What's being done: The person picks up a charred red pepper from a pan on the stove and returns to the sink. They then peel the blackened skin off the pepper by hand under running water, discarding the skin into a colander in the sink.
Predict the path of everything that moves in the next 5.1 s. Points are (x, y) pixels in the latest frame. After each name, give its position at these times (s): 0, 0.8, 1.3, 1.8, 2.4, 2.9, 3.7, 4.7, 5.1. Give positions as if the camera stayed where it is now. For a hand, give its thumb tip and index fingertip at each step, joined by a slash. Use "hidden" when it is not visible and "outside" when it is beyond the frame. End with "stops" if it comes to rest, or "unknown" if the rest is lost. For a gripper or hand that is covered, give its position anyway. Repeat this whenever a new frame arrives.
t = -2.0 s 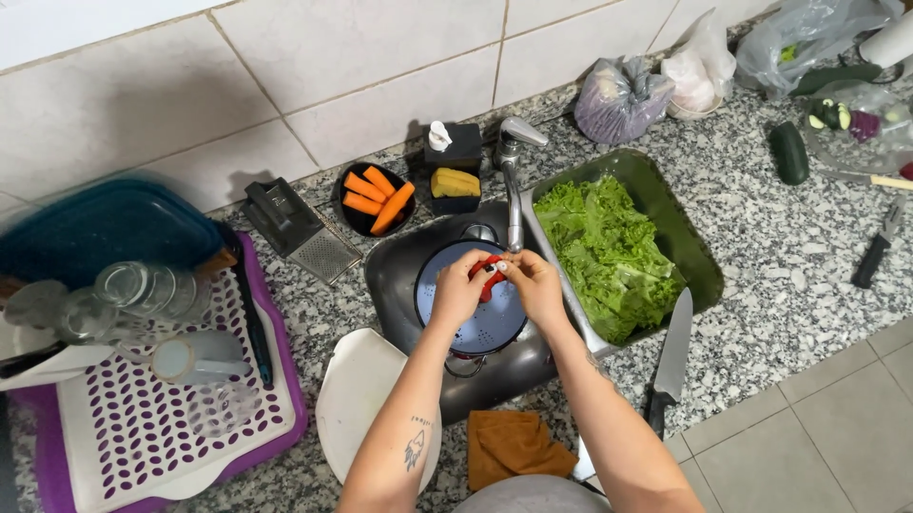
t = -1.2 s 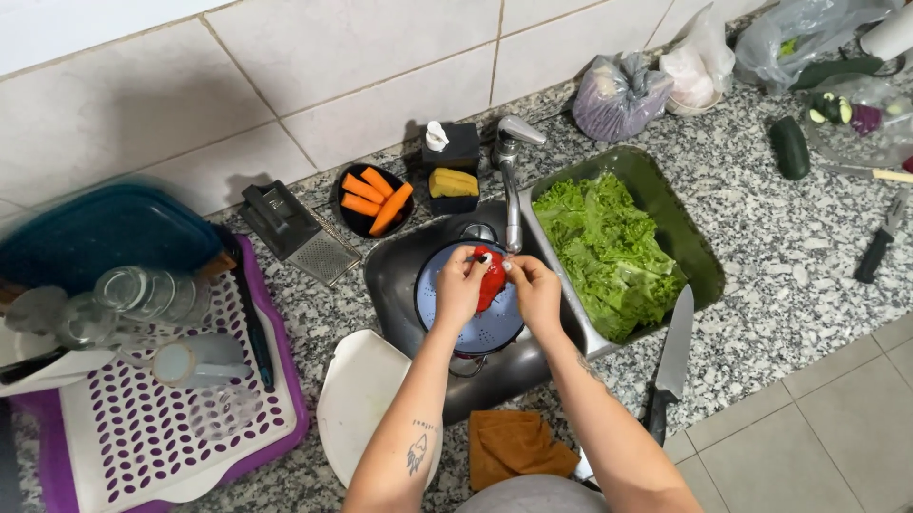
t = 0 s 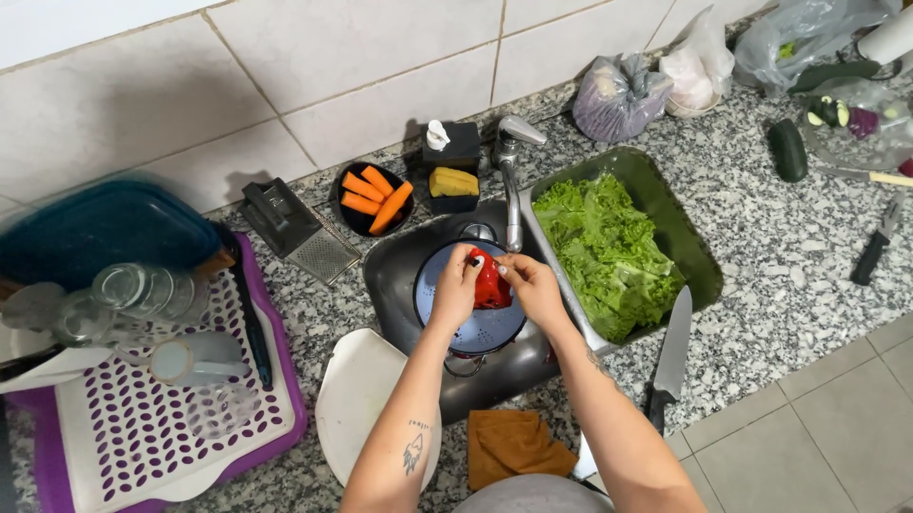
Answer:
roasted red pepper: (491, 284) (491, 282) (489, 279) (488, 274) (489, 277) (502, 270) (501, 275) (514, 296) (514, 299)
left hand: (479, 258)/(483, 254) (485, 258)/(490, 252) (479, 252)/(481, 245) (471, 250)/(475, 243) (476, 249)/(477, 243) (491, 239)/(496, 230) (482, 250)/(483, 242) (499, 276)/(511, 276) (501, 274)/(509, 279)
right hand: (498, 267)/(493, 264) (497, 262)/(500, 262) (498, 271)/(497, 263) (498, 270)/(500, 267) (495, 278)/(494, 271) (505, 268)/(502, 267) (510, 262)/(510, 261) (511, 281)/(510, 282) (510, 284)/(509, 287)

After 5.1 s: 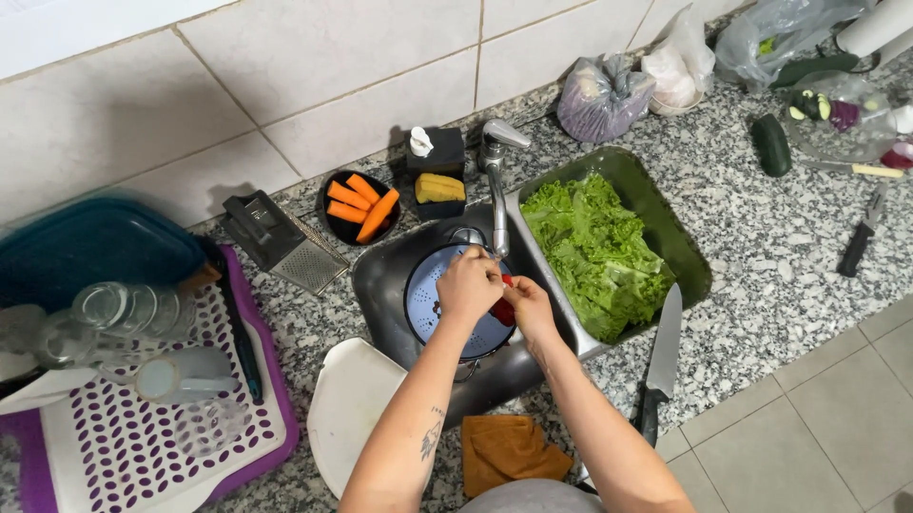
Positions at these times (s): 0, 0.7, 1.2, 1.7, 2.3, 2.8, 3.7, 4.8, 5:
roasted red pepper: (504, 302) (504, 302) (503, 296) (499, 297) (502, 293) (489, 284) (500, 280) stops
left hand: (489, 278)/(498, 282) (491, 280)/(494, 283) (485, 275)/(485, 278) (479, 276)/(494, 259) (496, 263)/(495, 248) (480, 258)/(481, 256) (486, 258)/(482, 248) (481, 268)/(484, 262) (481, 268)/(481, 268)
right hand: (500, 288)/(499, 290) (499, 288)/(498, 286) (503, 285)/(502, 285) (498, 285)/(497, 285) (509, 276)/(507, 278) (480, 276)/(487, 266) (488, 270)/(494, 264) (507, 257)/(509, 257) (507, 257)/(508, 257)

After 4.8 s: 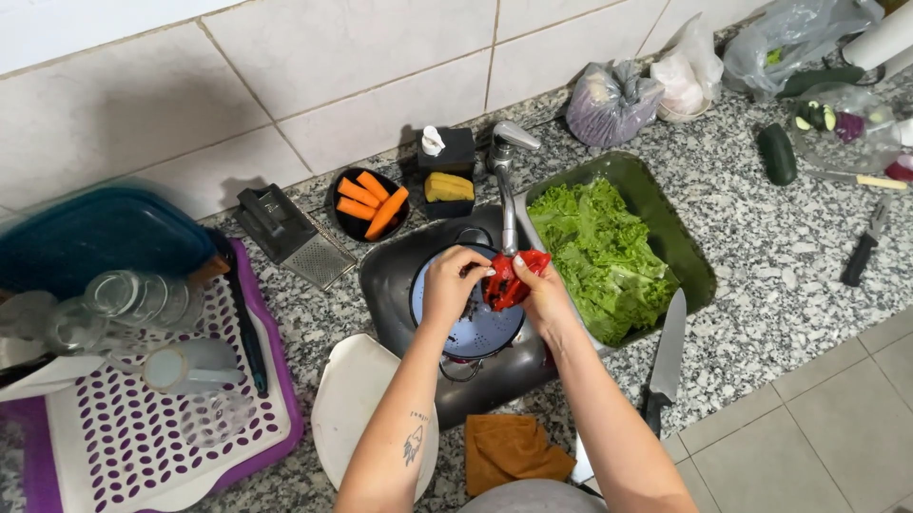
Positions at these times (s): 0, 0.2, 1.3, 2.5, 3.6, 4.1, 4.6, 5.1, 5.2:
right hand: (514, 259)/(515, 258) (513, 258)/(514, 259) (504, 268)/(508, 260) (507, 271)/(509, 261) (509, 265)/(512, 261) (501, 274)/(506, 267) (507, 272)/(507, 265) stops

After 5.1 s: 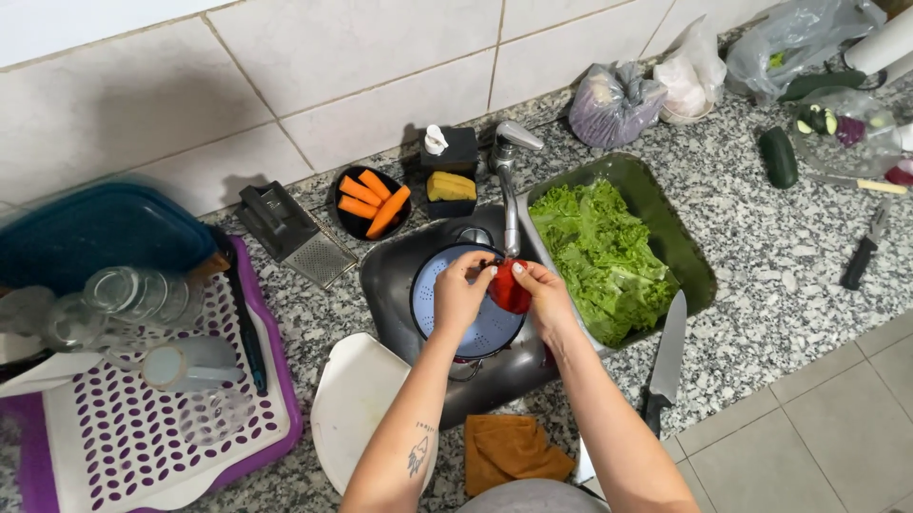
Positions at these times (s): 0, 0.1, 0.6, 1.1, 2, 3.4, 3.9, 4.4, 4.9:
right hand: (513, 265)/(511, 267) (511, 266)/(511, 268) (506, 272)/(506, 274) (511, 267)/(507, 267) (517, 267)/(511, 266) (492, 281)/(494, 275) (500, 270)/(496, 268) stops

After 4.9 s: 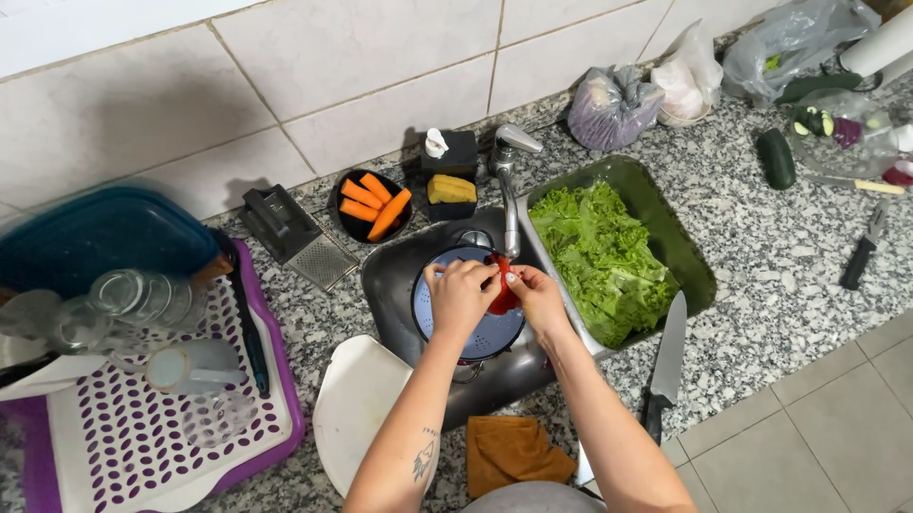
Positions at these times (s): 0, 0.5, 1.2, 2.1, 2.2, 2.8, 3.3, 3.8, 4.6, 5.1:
left hand: (495, 273)/(495, 273) (491, 269)/(496, 265) (494, 272)/(496, 274) (489, 270)/(489, 266) (488, 271)/(488, 267) (457, 262)/(463, 251) (505, 274)/(500, 267) (498, 273)/(498, 264) (504, 279)/(497, 266) (493, 276)/(498, 268)

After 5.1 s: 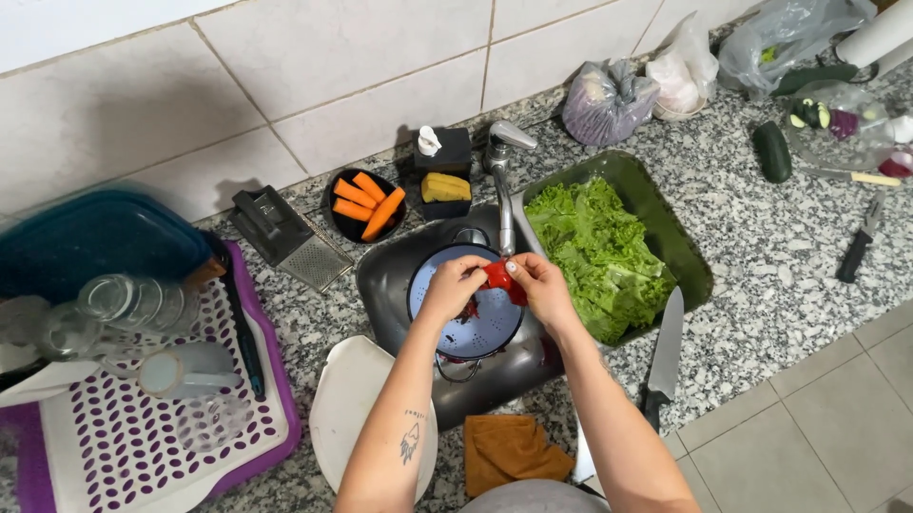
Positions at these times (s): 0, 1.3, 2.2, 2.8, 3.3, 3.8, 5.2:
left hand: (488, 273)/(493, 265) (496, 276)/(496, 263) (497, 270)/(496, 250) (487, 246)/(483, 244) (491, 254)/(491, 253) (497, 261)/(496, 256) (491, 269)/(496, 262)
right hand: (509, 265)/(507, 267) (495, 285)/(500, 270) (504, 270)/(502, 268) (498, 270)/(497, 266) (493, 272)/(494, 266) (500, 270)/(499, 262) (513, 260)/(506, 257)

